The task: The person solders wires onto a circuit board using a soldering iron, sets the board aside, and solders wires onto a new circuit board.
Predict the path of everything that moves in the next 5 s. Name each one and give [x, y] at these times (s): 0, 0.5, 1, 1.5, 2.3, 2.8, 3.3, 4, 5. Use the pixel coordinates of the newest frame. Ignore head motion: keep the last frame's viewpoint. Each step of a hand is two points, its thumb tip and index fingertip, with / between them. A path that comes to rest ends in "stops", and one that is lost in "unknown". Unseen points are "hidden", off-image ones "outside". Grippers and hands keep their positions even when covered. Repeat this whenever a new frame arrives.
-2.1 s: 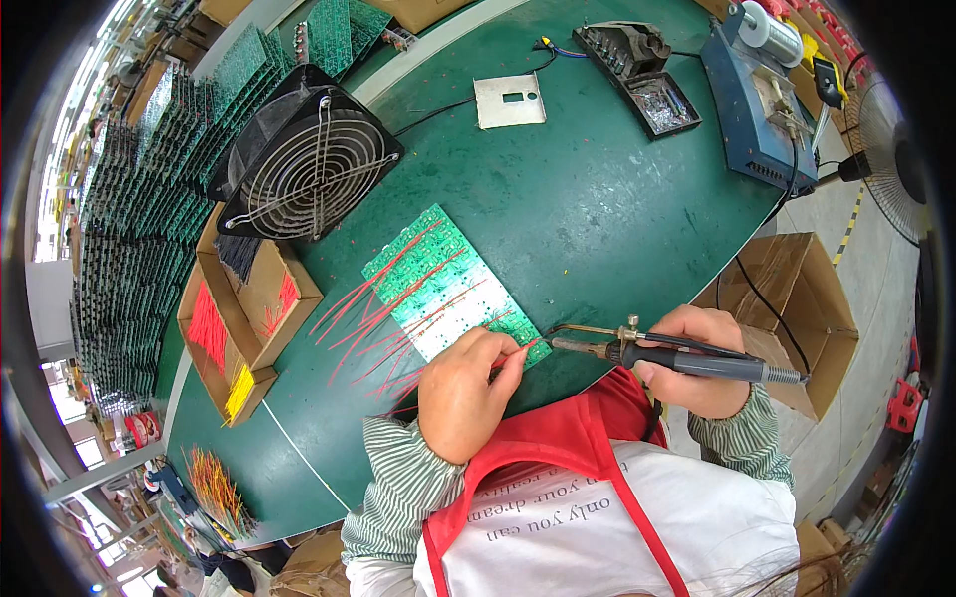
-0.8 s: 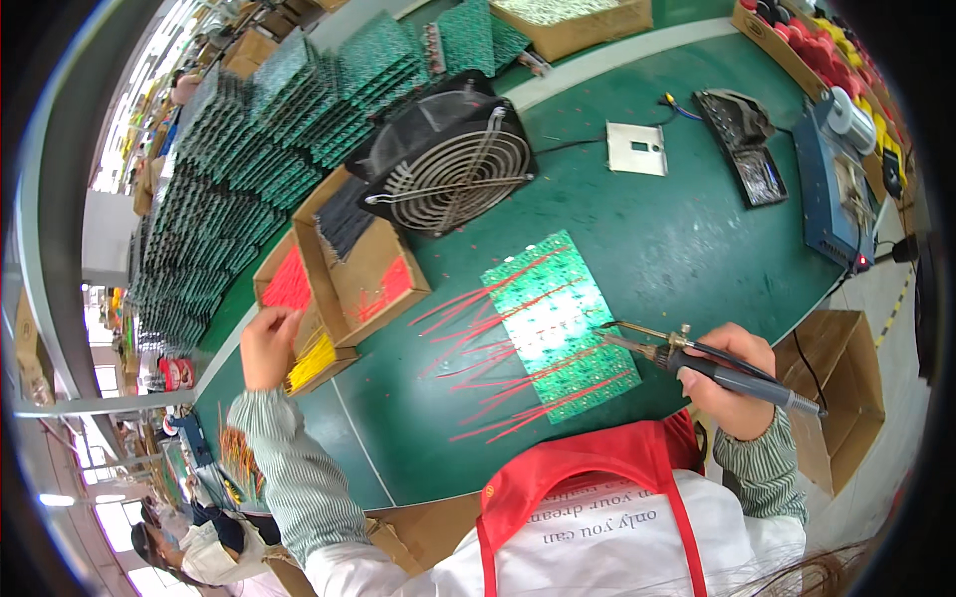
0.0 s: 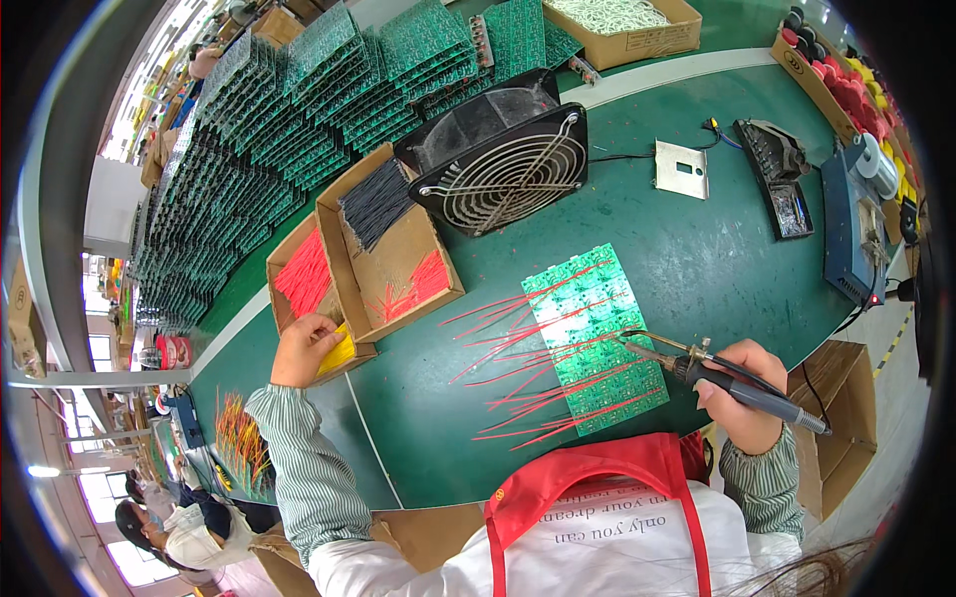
grey soldering iron with solder feeder: [726, 384] [733, 386] [736, 386] [732, 362] [696, 344] [681, 335] [680, 334] hidden [722, 325]
small bunch of yellow wires: [335, 340] [308, 309] [346, 391] [515, 278] [519, 315] [519, 312] [520, 312] [544, 305] [502, 273]
left hand: [338, 336]/[331, 332] [312, 314]/[305, 305] [395, 380]/[394, 377] [528, 281]/[519, 272] [535, 321]/[525, 314] [538, 322]/[529, 315] [538, 322]/[529, 315] [557, 311]/[548, 303] [515, 281]/[506, 275]
right hand: [701, 388]/[713, 370] [706, 389]/[718, 371] [709, 390]/[718, 370] [701, 363]/[708, 343] [658, 347]/[668, 330] [644, 335]/[654, 322] [643, 336]/[653, 322] unknown

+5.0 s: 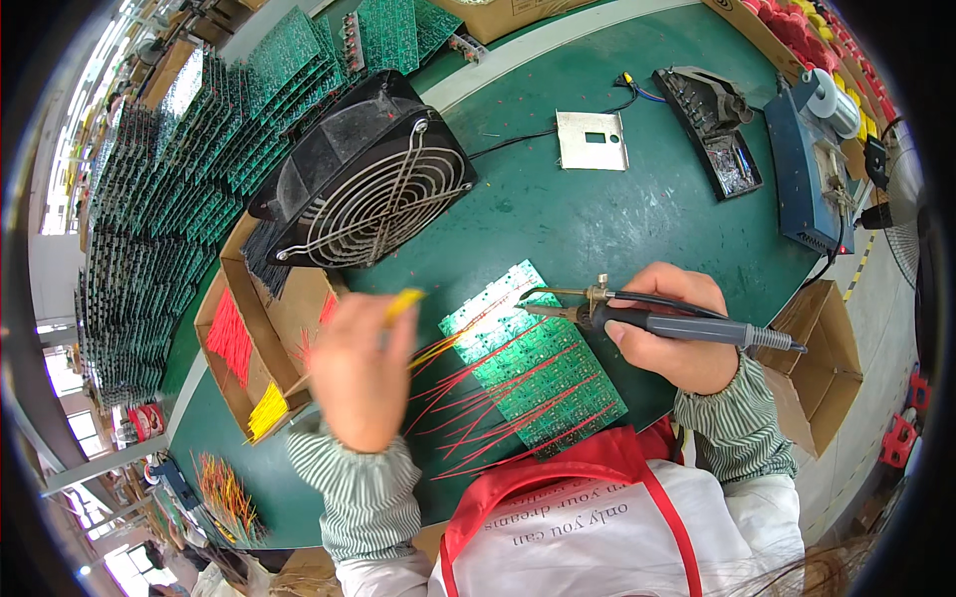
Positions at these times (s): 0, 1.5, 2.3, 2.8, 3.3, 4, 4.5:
grey soldering iron with solder feeder: [657, 324] [683, 307] [690, 334] [632, 377] [633, 374] [656, 367] [657, 363]
small bunch of yellow wires: [396, 307] [503, 289] [393, 321] [460, 368] [462, 367] [484, 358] [483, 358]
left hand: [412, 314]/[401, 308] [518, 295]/[504, 288] [404, 328]/[392, 322] [472, 373]/[460, 366] [474, 374]/[463, 367] [493, 363]/[483, 356] [486, 363]/[475, 358]
right hand: [613, 330]/[623, 308] [644, 311]/[650, 290] [647, 341]/[658, 320] [590, 388]/[600, 368] [592, 385]/[602, 365] [618, 373]/[627, 354] [619, 369]/[629, 351]

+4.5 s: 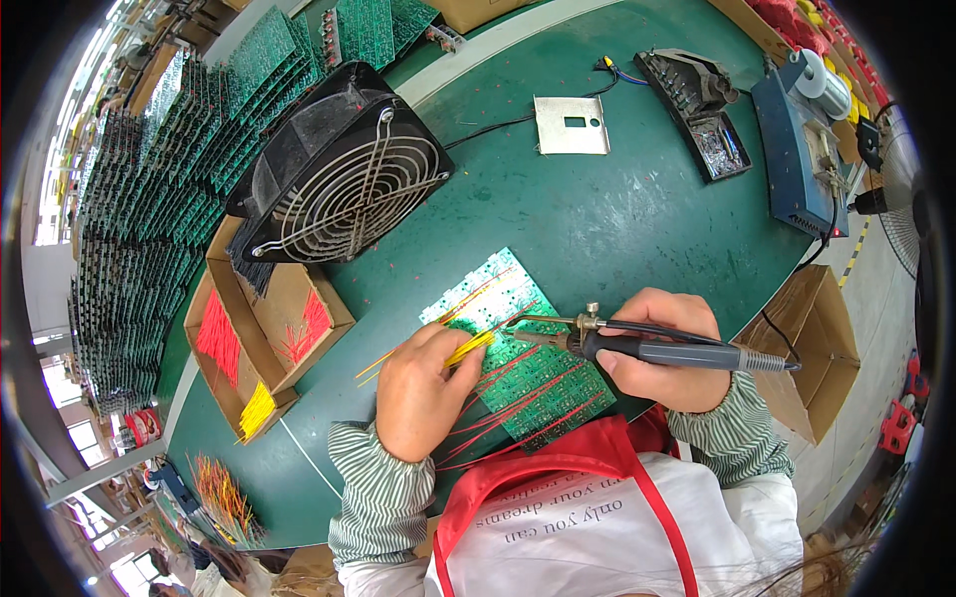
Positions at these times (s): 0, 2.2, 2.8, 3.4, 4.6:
grey soldering iron with solder feeder: [645, 351] [687, 330] [672, 387] [635, 398] [643, 394]
small bunch of yellow wires: [468, 348] [515, 306] [456, 393] [465, 390] [421, 391]
left hand: [471, 353]/[460, 348] [525, 316]/[510, 308] [462, 398]/[451, 389] [478, 395]/[465, 392] [434, 394]/[423, 389]
right hand: [605, 357]/[615, 338] [647, 336]/[658, 314] [635, 397]/[646, 374] [597, 410]/[604, 388] [604, 406]/[615, 384]

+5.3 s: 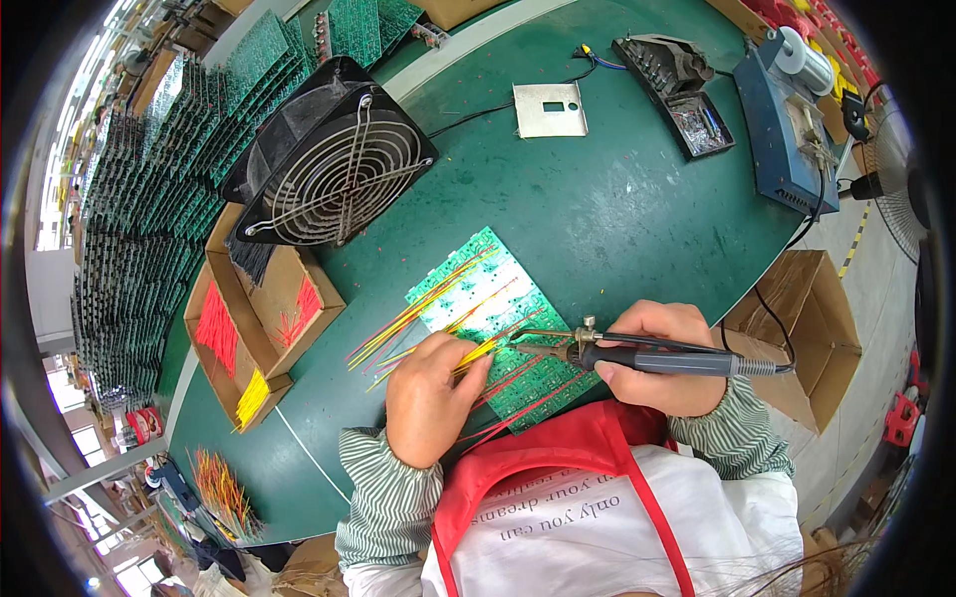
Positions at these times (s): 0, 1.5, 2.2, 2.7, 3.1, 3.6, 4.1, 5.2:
grey soldering iron with solder feeder: [642, 358] [672, 346] [694, 338] [693, 335] [700, 359] [640, 405] [642, 401] [662, 397]
small bunch of yellow wires: [474, 355] [500, 337] [517, 323] [520, 322] [407, 357] [472, 399] [479, 396] [394, 387]
left hand: [485, 361]/[472, 353] [506, 344]/[495, 337] [524, 329]/[512, 321] [525, 327]/[513, 320] [411, 360]/[399, 354] [484, 402]/[475, 395] [487, 400]/[478, 397] [400, 391]/[389, 390]
right hand: [604, 370]/[616, 350] [631, 352]/[642, 332] [657, 345]/[666, 324] [654, 342]/[665, 320] [662, 365]/[673, 345] [602, 417]/[611, 397] [604, 411]/[613, 391] [627, 408]/[638, 390]

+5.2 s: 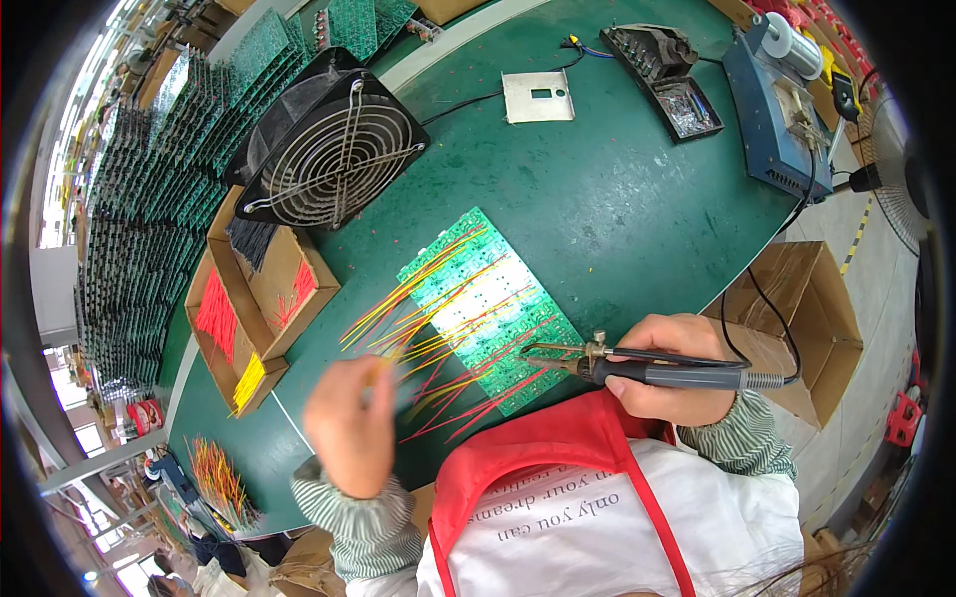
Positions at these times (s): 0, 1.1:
small bunch of yellow wires: [382, 366] [373, 344]
left hand: [389, 370]/[378, 369] [378, 352]/[370, 348]

